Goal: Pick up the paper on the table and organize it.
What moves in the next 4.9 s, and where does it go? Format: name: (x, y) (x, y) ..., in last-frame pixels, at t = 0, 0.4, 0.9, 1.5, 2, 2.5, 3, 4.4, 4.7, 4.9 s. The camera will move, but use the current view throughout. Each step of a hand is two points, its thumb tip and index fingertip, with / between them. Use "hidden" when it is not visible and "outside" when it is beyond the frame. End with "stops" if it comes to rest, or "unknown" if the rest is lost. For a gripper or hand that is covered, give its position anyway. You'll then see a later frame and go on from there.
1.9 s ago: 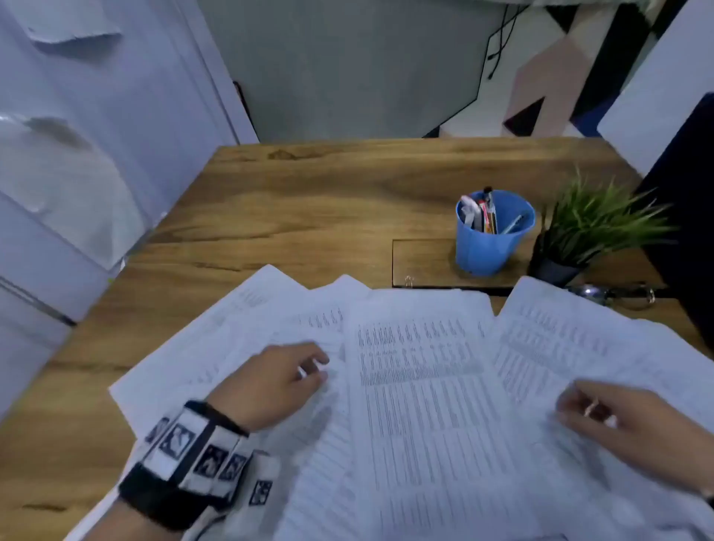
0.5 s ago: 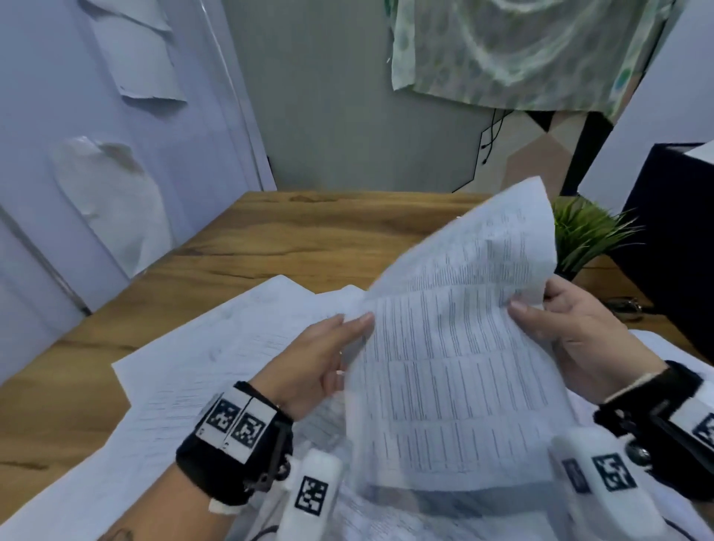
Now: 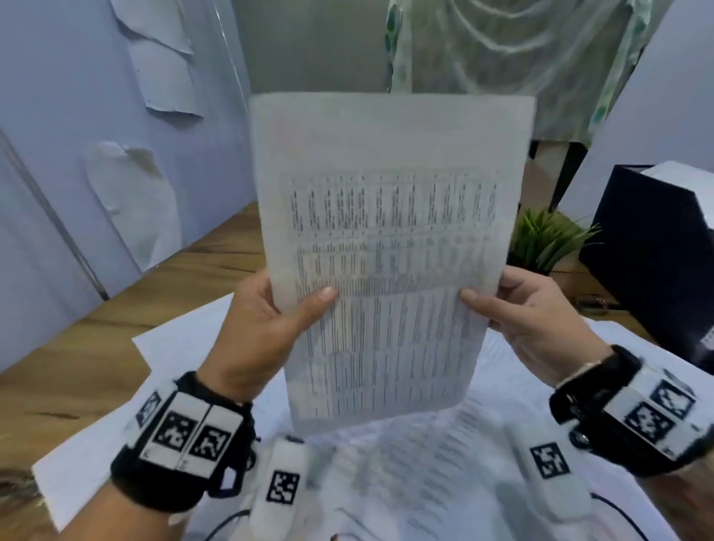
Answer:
stack of printed papers: (385, 262) (305, 321) (295, 350) (355, 342) (333, 284) (308, 294) (296, 292) (298, 303) (296, 306) (269, 313)
printed paper sheet: (430, 469) (430, 469) (425, 428) (386, 288) hidden hidden hidden hidden hidden hidden
printed paper sheets: hidden hidden hidden hidden hidden (619, 481) (639, 493) (495, 348) (470, 248) (391, 286)
left hand: (333, 298)/(338, 272) (240, 315)/(247, 309) (227, 345)/(237, 334) (278, 329)/(274, 308) (289, 344)/(292, 323) (263, 333)/(258, 308) (247, 351)/(255, 298) (242, 318)/(239, 305) (248, 329)/(254, 305) (256, 326)/(268, 303)
right hand: (470, 296)/(453, 274) (430, 355)/(445, 333) (439, 372)/(462, 368) (445, 310)/(412, 323) (455, 331)/(450, 309) (565, 415)/(550, 387) (574, 435)/(551, 401) (506, 309)/(501, 288) (515, 167)/(504, 157) (436, 231)/(425, 223)

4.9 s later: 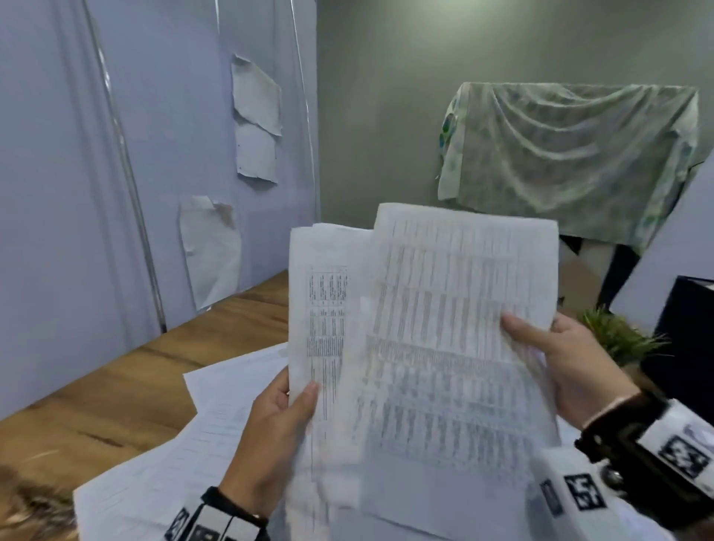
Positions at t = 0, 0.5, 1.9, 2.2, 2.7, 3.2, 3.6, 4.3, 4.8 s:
stack of printed papers: (329, 374) (386, 299) (256, 368) (258, 373) (263, 373) (288, 364) (333, 366) (374, 373) (349, 405)
printed paper sheets: hidden hidden (385, 489) (391, 484) (406, 466) (409, 331) hidden hidden hidden
left hand: (317, 385)/(330, 363) (302, 368)/(289, 347) (212, 390)/(225, 375) (214, 393)/(228, 373) (220, 390)/(233, 370) (241, 378)/(255, 358) (283, 379)/(284, 352) (344, 419)/(342, 384) (302, 414)/(310, 385)
right hand: (506, 319)/(494, 310) (445, 325)/(456, 289) (378, 434)/(395, 395) (387, 445)/(400, 442) (413, 443)/(429, 400) (442, 375)/(444, 359) (421, 384)/(410, 383) (431, 404)/(419, 387) (502, 434)/(559, 435)

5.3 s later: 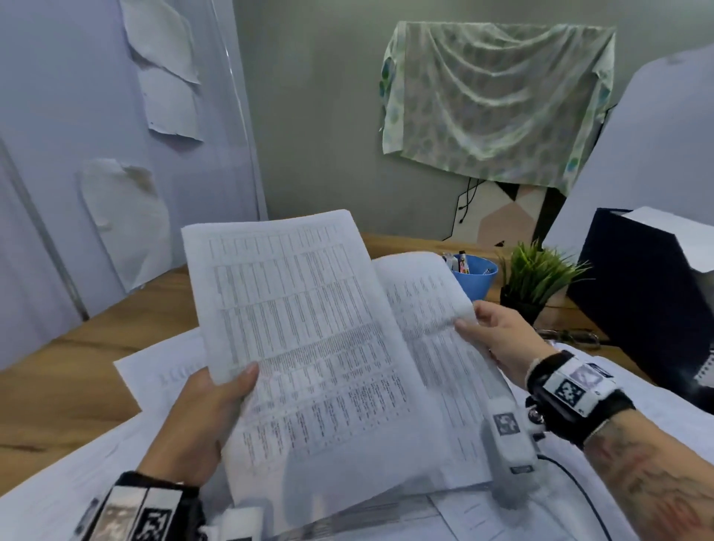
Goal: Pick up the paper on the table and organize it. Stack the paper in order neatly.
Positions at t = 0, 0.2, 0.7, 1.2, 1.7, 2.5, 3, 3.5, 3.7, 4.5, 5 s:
stack of printed papers: (312, 357) (335, 357) (437, 299) (336, 336) (359, 337) (352, 309) (343, 343) (357, 342) (338, 336) (292, 301) (345, 315)
printed paper sheet: (444, 363) (441, 337) hidden hidden hidden hidden hidden hidden hidden hidden hidden
printed paper sheet: hidden hidden hidden (506, 460) (504, 447) (462, 251) (479, 233) hidden hidden hidden hidden
printed paper sheet: hidden hidden hidden hidden hidden hidden (404, 386) (404, 386) (404, 386) (442, 300) (444, 252)
left hand: (273, 358)/(267, 342) (275, 365)/(286, 339) (380, 313)/(357, 271) (324, 348)/(312, 337) (332, 344)/(334, 332) (316, 322)/(315, 298) (304, 336)/(314, 322) (297, 318)/(321, 322) (301, 336)/(298, 322) (248, 323)/(259, 294) (290, 337)/(307, 325)
right hand: (455, 324)/(450, 321) (443, 309)/(429, 306) (490, 308)/(477, 282) (517, 398)/(521, 370) (469, 386)/(468, 367) (502, 241)/(496, 244) (539, 227)/(528, 227) (417, 316)/(410, 316) (414, 306)/(412, 311) (488, 320)/(485, 315) (434, 326)/(412, 335)

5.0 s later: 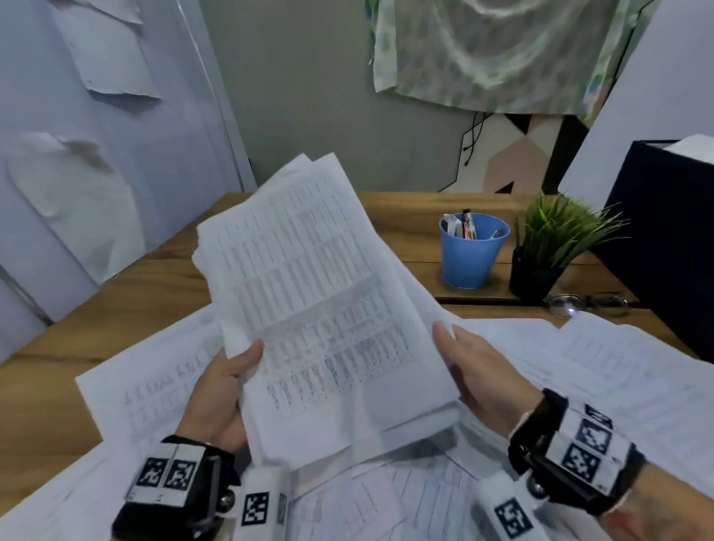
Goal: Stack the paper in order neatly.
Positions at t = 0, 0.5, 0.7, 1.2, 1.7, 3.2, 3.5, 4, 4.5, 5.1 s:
stack of printed papers: (324, 312) (319, 355) (316, 353) (305, 361) (296, 363) (335, 342) (383, 173) (385, 243) (373, 259) (350, 272)
printed paper sheet: hidden (646, 513) (656, 525) (476, 413) (446, 396) hidden hidden hidden hidden hidden
left hand: (261, 342)/(282, 323) (269, 358)/(273, 334) (271, 359)/(274, 333) (263, 371)/(265, 334) (266, 380)/(271, 348) (305, 352)/(287, 312) (287, 262)/(280, 212) (330, 249)/(311, 229) (313, 226)/(289, 189) (303, 282)/(288, 256)
right hand: (430, 322)/(405, 331) (587, 455)/(549, 392) (604, 471)/(591, 430) (489, 337)/(496, 327) (470, 331)/(479, 330) (394, 297)/(391, 291) (466, 195)/(458, 155) (448, 219)/(439, 187) (455, 179)/(449, 133) (409, 257)/(399, 230)

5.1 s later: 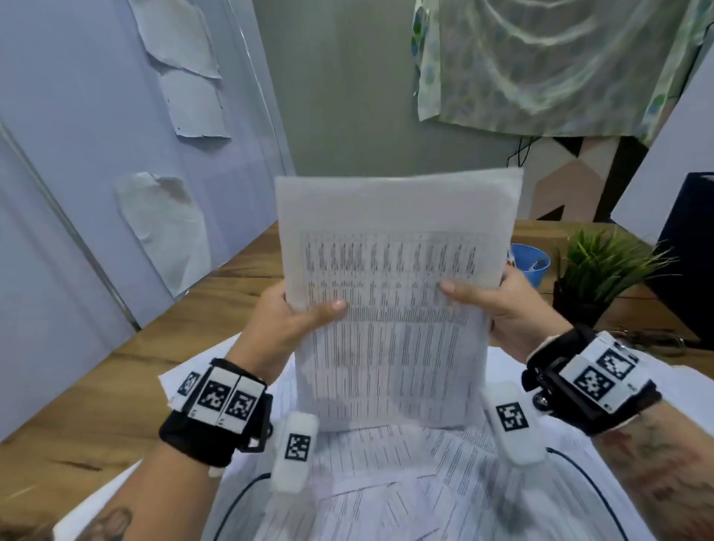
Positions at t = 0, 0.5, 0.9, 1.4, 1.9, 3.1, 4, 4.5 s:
stack of printed papers: (393, 301) (335, 378) (328, 402) (357, 269) (375, 312) (316, 342) (322, 380) (390, 240)
printed paper sheet: hidden hidden hidden hidden hidden (445, 436) (415, 379) (546, 176)
left hand: (353, 309)/(340, 284) (290, 352)/(299, 342) (286, 384)/(295, 374) (295, 305)/(237, 243) (318, 318)/(312, 282) (270, 352)/(266, 360) (286, 396)/(287, 363) (337, 308)/(321, 269)
right hand: (445, 291)/(438, 265) (376, 352)/(375, 348) (369, 382)/(369, 357) (422, 304)/(465, 222) (445, 305)/(436, 274) (430, 320)/(432, 321) (397, 342)/(386, 347) (460, 231)/(460, 201)

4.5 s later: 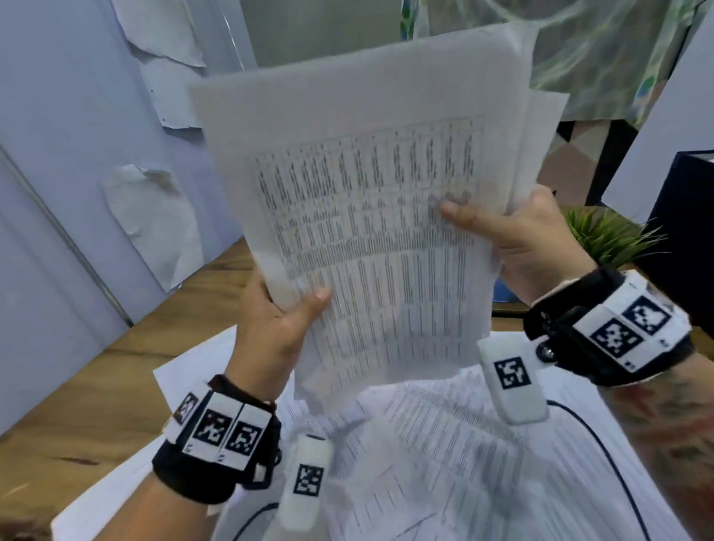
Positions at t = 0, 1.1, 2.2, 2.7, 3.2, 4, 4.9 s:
stack of printed papers: (379, 223) (205, 336) (293, 342) (276, 342) (260, 342) (237, 354) (382, 219)
printed paper sheets: hidden (296, 474) (447, 366) (465, 357) (482, 348) (467, 330) hidden
left hand: (328, 293)/(311, 256) (176, 366)/(183, 342) (245, 348)/(256, 320) unknown
right hand: (449, 210)/(448, 181) (332, 419)/(382, 404) (480, 352)/(482, 338) unknown

